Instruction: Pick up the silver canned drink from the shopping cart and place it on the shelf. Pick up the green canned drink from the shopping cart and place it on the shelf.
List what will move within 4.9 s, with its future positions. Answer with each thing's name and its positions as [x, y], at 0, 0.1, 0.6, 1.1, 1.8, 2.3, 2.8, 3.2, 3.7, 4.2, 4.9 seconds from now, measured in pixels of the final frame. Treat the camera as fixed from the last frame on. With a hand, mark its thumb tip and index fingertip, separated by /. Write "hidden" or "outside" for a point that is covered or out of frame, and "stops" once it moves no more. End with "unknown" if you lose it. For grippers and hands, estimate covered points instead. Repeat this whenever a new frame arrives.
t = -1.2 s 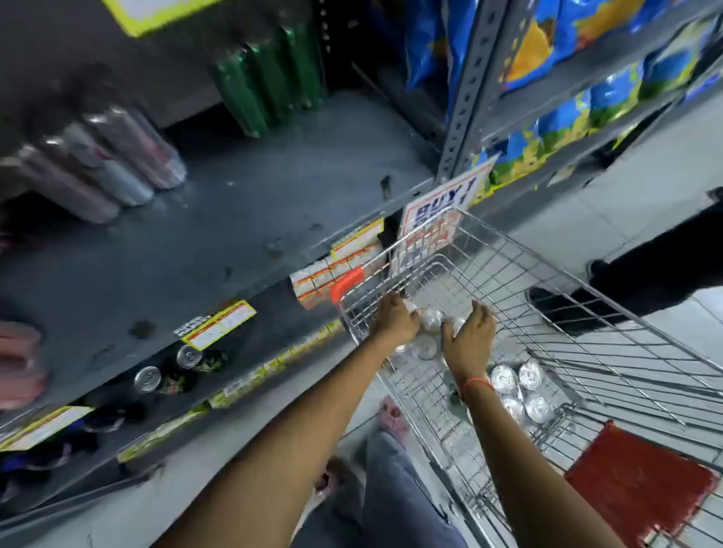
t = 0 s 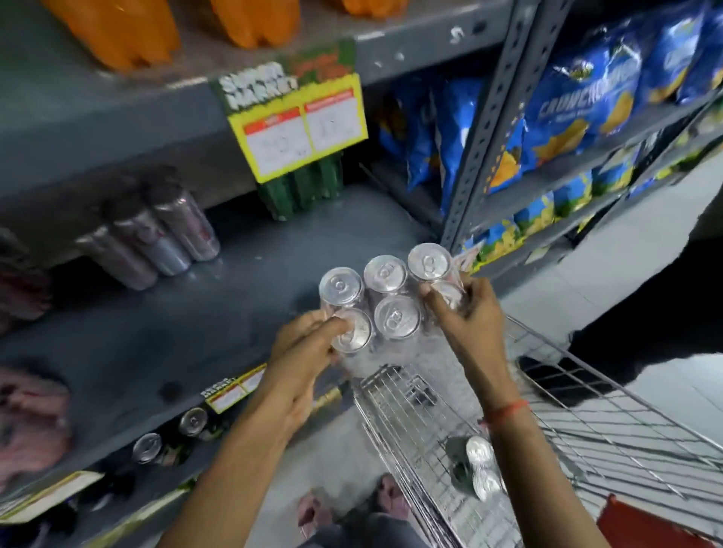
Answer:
six-pack of silver cans: [391, 307] [360, 292] [202, 308] [188, 317] [147, 339] stops
six-pack of green cans: [479, 469] [479, 469] hidden hidden [485, 459] [501, 466] [481, 435] [441, 335] [345, 234] [339, 232] [365, 233]
left hand: [349, 323]/[356, 316] [308, 314]/[313, 302] [98, 354]/[96, 331] [127, 349]/[58, 348] [465, 428]/[447, 394] [493, 479]/[481, 472] [481, 422]/[472, 437] [411, 356]/[411, 353] [330, 260]/[328, 263] [356, 282]/[329, 288] [359, 280]/[332, 280]
right hand: [424, 287]/[447, 279] [387, 276]/[411, 263] [179, 272]/[209, 259] [188, 280]/[202, 265] [496, 441]/[518, 436] [501, 457]/[529, 477] [489, 425]/[503, 450] [468, 313]/[495, 338] [361, 203]/[390, 205] [378, 194]/[365, 205] [398, 260]/[405, 234]

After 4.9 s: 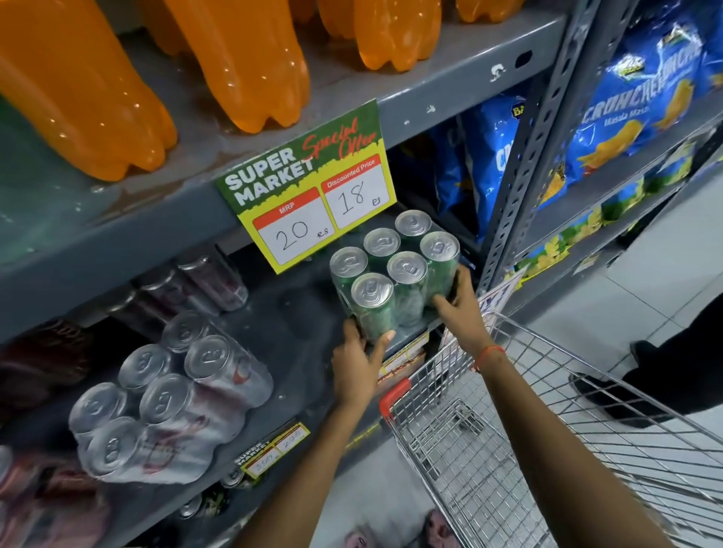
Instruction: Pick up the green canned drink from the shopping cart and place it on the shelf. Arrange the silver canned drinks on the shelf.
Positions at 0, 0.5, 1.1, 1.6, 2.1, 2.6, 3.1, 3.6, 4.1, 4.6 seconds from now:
six-pack of silver cans: [172, 401] [172, 401] [172, 401] [172, 401] [172, 401] [210, 371] [245, 359] [255, 355] [256, 355] [251, 349]
left hand: [394, 329]/[363, 329] [394, 331]/[366, 327] [396, 333]/[365, 324] [400, 334]/[368, 321] [379, 350]/[325, 318] [182, 437]/[81, 461] [208, 452]/[173, 436] [218, 450]/[181, 433] [217, 449]/[177, 437] [213, 453]/[175, 440]
right hand: [434, 301]/[440, 270] [437, 305]/[445, 264] [440, 308]/[444, 269] [440, 308]/[444, 272] [447, 318]/[463, 279] [224, 392]/[239, 366] [238, 404]/[261, 386] [245, 405]/[269, 381] [252, 402]/[266, 376] [253, 402]/[270, 379]

